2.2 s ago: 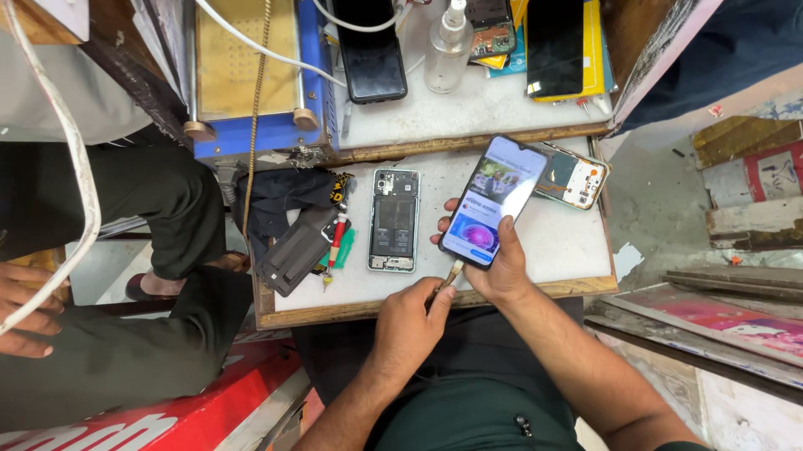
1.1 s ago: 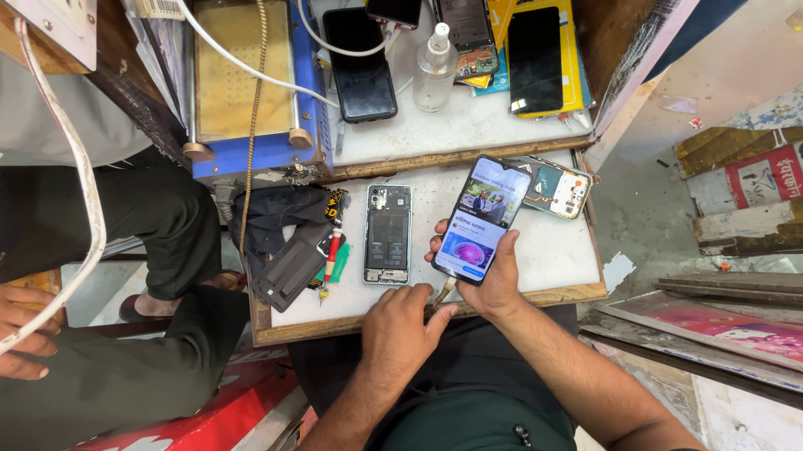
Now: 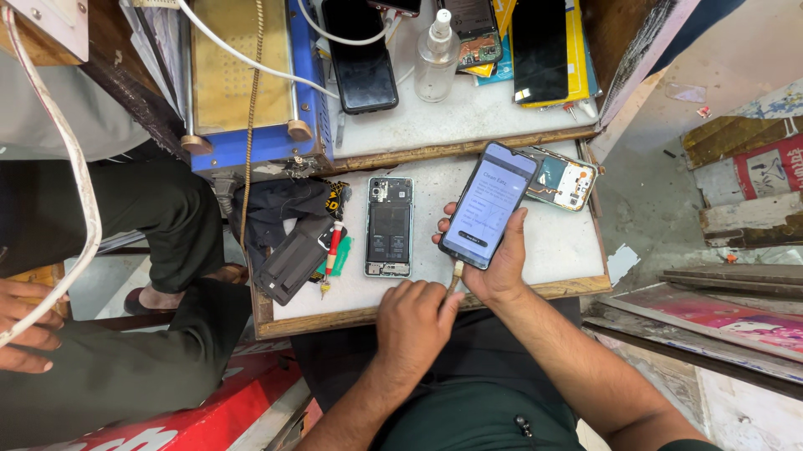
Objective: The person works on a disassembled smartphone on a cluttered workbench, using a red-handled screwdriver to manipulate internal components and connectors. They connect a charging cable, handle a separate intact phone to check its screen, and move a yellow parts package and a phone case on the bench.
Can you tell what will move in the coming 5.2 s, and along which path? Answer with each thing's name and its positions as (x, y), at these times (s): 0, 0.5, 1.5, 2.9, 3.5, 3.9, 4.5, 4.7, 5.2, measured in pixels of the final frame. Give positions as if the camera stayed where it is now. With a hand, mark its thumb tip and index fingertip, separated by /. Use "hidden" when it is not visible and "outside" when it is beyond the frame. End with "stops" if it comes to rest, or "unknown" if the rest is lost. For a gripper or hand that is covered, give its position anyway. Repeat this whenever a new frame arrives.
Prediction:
intact smartphone with lit screen: (488, 205) (489, 206) (493, 194) (521, 177) stops
gold braided charging cable: (455, 277) (449, 275) (456, 293) (383, 288) (386, 283) (388, 280) (389, 282) (388, 280) hidden
yellow parts package: (575, 54) (575, 54) (575, 54) (575, 54) (575, 54) (575, 54) (531, 49) (544, 55) (413, 248)
black replacement phone screen: (540, 49) (540, 49) (540, 49) (540, 49) (540, 49) (540, 49) (544, 14) (550, 34) (417, 253)
left hand: (455, 292)/(436, 296) (452, 293)/(435, 295) (455, 309)/(440, 304) (383, 301)/(373, 295) (392, 293)/(380, 299) (391, 289)/(378, 292) (385, 286)/(377, 287) (384, 285)/(376, 285) (413, 285)/(411, 274)
right hand: (531, 209)/(466, 196) (527, 212)/(461, 199) (529, 189)/(473, 180) (405, 214)/(397, 182) (390, 205)/(402, 192) (452, 156)/(458, 137) (537, 78)/(554, 5) (550, 57)/(566, 12) (436, 276)/(444, 239)

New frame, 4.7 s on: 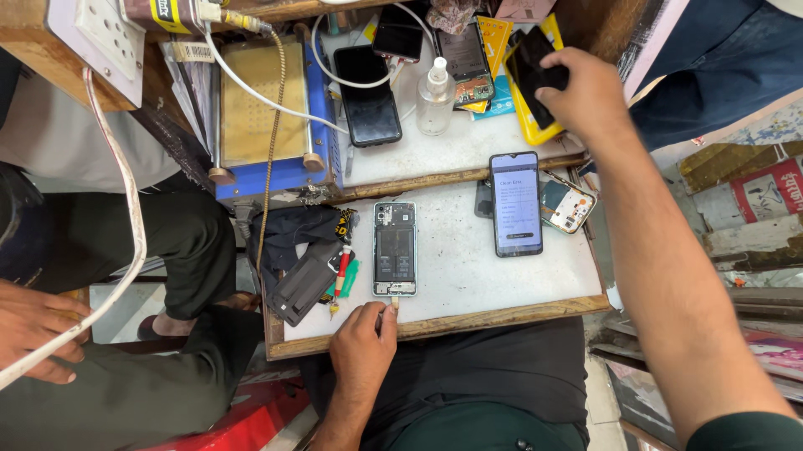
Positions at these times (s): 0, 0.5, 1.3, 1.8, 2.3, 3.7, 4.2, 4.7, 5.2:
yellow parts package: (533, 94) (418, 269) (454, 255) (478, 247) (443, 278) (442, 373) (439, 176) hidden hidden
black replacement phone screen: (537, 75) (421, 274) (418, 296) (393, 311) (387, 346) hidden hidden hidden hidden
left hand: (391, 308)/(383, 308) (418, 307)/(416, 296) (400, 290)/(408, 275) (384, 311)/(385, 285) (377, 343)/(374, 286) (403, 348)/(401, 331) (333, 315)/(333, 292) (360, 358)/(364, 349) (369, 344)/(370, 336)
right hand: (540, 95)/(551, 56) (440, 298)/(447, 262) (468, 276)/(445, 250) (464, 299)/(463, 215) (471, 286)/(443, 244) (456, 376)/(409, 373) (490, 226)/(476, 207) (466, 32)/(466, 27) (438, 74)/(424, 56)

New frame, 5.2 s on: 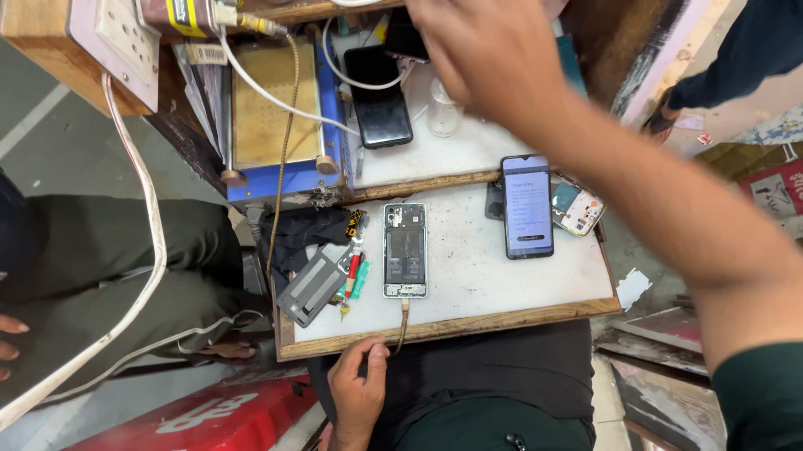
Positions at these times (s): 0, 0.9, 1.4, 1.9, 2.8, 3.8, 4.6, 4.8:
red-handled screwdriver: (351, 273) (351, 273) (351, 273) (351, 273) (356, 282) (253, 316) (254, 333) (258, 324)
white pull-out work tray with wooden rim: (443, 262) (443, 262) (443, 262) (443, 262) (443, 262) (439, 267) (443, 284) (445, 279)
left hand: (378, 345)/(378, 337) (413, 313)/(398, 314) (424, 314)/(406, 317) (379, 298)/(364, 289) (357, 298)/(347, 280) (273, 309)/(264, 320) (274, 331)/(264, 341) (285, 318)/(265, 326)
right hand: (453, 77)/(439, 58) (426, 229)/(404, 210) (479, 280)/(464, 275) outside (436, 306)/(429, 281) (599, 271)/(636, 240) (602, 296)/(635, 260) (585, 291)/(602, 261)

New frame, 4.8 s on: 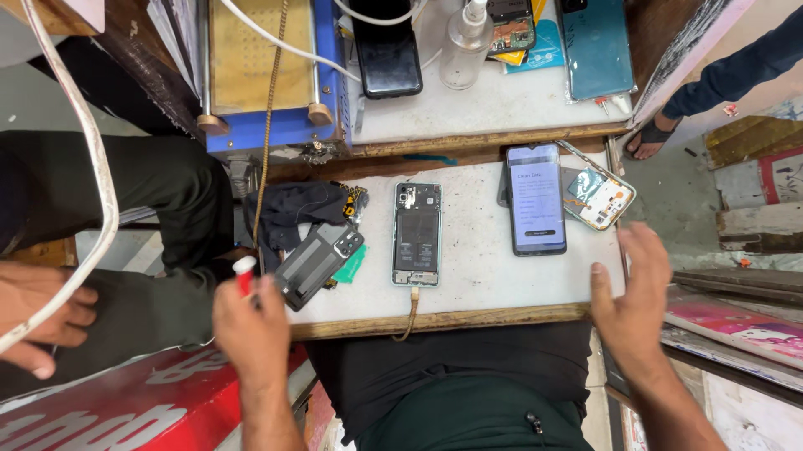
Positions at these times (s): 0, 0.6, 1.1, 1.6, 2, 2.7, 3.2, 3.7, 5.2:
gold braided charging cable: (414, 298) (414, 298) (414, 298) (414, 298) (414, 298) (414, 298) (414, 298) (383, 287) (389, 292)
opened smartphone with exposed battery: (417, 234) (417, 234) (417, 234) (417, 234) (417, 234) (417, 234) (418, 237) (401, 226) (404, 232)
red-handled screwdriver: (245, 283) (281, 208) (388, 179) (347, 184) (310, 269) (342, 270) (394, 267) (363, 269) (374, 269)
left hand: (274, 277)/(254, 284) (302, 221)/(278, 223) (376, 191)/(374, 180) (364, 184)/(362, 184) (320, 271)/(325, 268) (360, 272)/(323, 243) (422, 291)/(387, 254) (399, 280)/(358, 245) (407, 280)/(364, 245)
right hand: (593, 268)/(616, 238) (431, 281)/(424, 242) (431, 300)/(412, 267) (432, 294)/(417, 266) (464, 270)/(452, 256) (492, 267)/(479, 265) (494, 237)/(493, 217) (448, 231)/(448, 205) (454, 223)/(459, 218)

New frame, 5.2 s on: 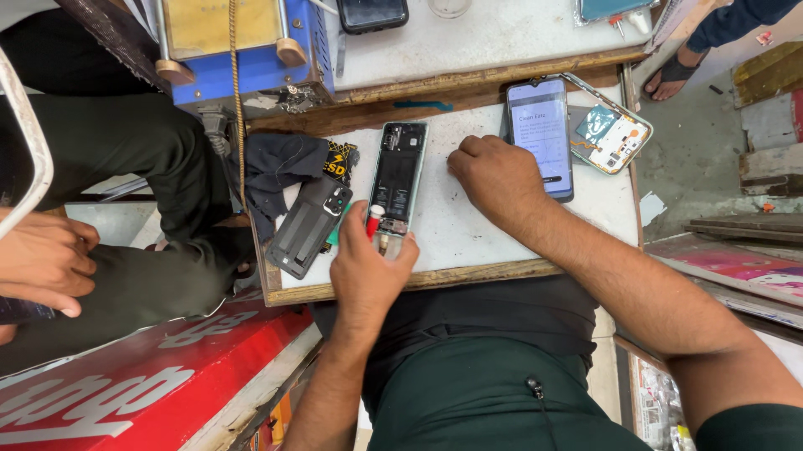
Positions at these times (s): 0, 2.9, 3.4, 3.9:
gold braided charging cable: (383, 246) (418, 251) stops
red-handled screwdriver: (373, 225) (373, 239) (366, 240) (364, 241)
left hand: (408, 236)/(360, 201) (392, 238)/(357, 219) (385, 239)/(345, 217) (383, 239)/(345, 218)
right hand: (455, 173)/(460, 168) outside (516, 197)/(549, 136) (541, 190)/(578, 118)

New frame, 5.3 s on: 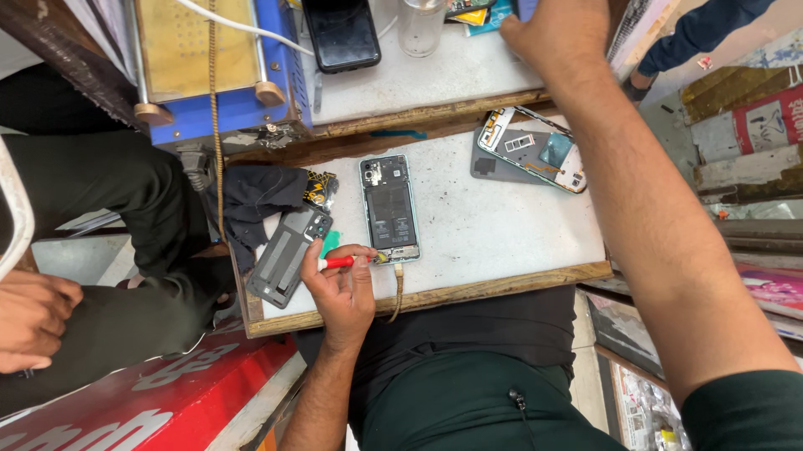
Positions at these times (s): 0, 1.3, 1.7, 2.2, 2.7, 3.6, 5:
intact smartphone with lit screen: (526, 8) (536, 43) stops
red-handled screwdriver: (344, 262) (335, 267) (337, 266) (338, 263) (342, 265) (339, 267) (340, 229)
left hand: (363, 259)/(325, 239) (354, 264)/(312, 243) (355, 263)/(313, 242) (356, 261)/(314, 240) (360, 262)/(320, 242) (358, 267)/(314, 245) (357, 252)/(350, 231)
right hand: (498, 24)/outside (472, 218)/(467, 199) (457, 213)/(443, 196) (479, 201)/(464, 187) (455, 234)/(450, 221) (424, 267)/(413, 251) (417, 249)/(404, 236)

